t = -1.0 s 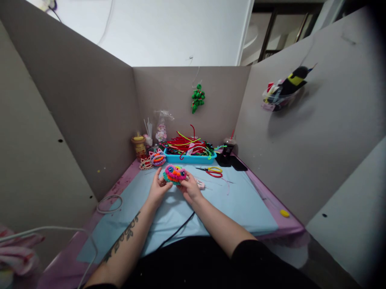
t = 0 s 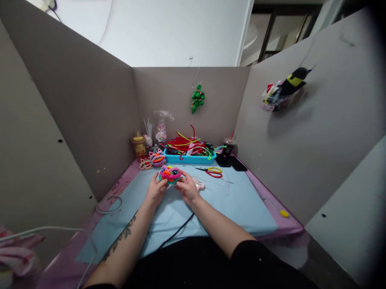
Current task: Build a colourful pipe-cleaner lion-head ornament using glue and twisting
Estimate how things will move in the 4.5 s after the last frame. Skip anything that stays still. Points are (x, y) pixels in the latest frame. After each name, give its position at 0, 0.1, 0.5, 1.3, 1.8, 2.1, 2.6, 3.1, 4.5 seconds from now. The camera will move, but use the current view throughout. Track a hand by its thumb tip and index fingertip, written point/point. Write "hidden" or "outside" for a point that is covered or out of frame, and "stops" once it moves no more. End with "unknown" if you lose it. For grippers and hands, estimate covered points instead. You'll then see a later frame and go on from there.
pale pink hot glue gun: (200, 185) (200, 185) (200, 185) (200, 185) (200, 185) (200, 185) (200, 185) (200, 185) (202, 171)
left hand: (168, 180)/(162, 171) (169, 179)/(165, 172) (172, 177)/(166, 169) (173, 178)/(161, 169) (173, 178)/(161, 169) (174, 178)/(161, 169) (174, 179)/(161, 169) (173, 178)/(158, 169) (170, 178)/(154, 168)
right hand: (177, 184)/(180, 172) (177, 182)/(181, 172) (178, 181)/(184, 172) (181, 180)/(179, 180) (181, 180)/(179, 179) (181, 180)/(178, 180) (182, 180)/(179, 180) (185, 179)/(183, 177) (197, 180)/(200, 177)

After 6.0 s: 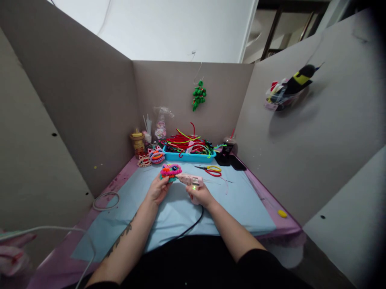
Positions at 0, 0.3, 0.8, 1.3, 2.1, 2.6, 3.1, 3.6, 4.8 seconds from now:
pale pink hot glue gun: (192, 181) (192, 181) (192, 181) (192, 182) (187, 186) (189, 193) stops
left hand: (170, 176)/(170, 169) (170, 176)/(170, 169) (170, 176)/(170, 169) (172, 176)/(165, 165) stops
right hand: (185, 188)/(186, 190) (185, 188)/(185, 189) (185, 188)/(187, 191) (185, 187)/(184, 181) (189, 186)/(191, 188) (189, 177)/(189, 177) (180, 178)/(180, 182) (181, 178)/(180, 182) (176, 185)/(172, 176)

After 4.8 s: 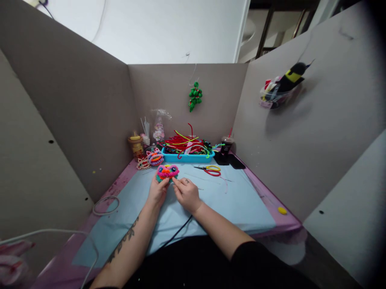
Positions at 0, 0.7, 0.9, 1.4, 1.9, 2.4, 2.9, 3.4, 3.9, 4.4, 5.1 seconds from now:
right hand: (175, 186)/(171, 178) (175, 186)/(171, 177) (175, 186)/(171, 178) (175, 187)/(171, 177) (175, 187)/(171, 177) (175, 186)/(171, 177) (175, 187)/(171, 177) (180, 179)/(186, 169) stops

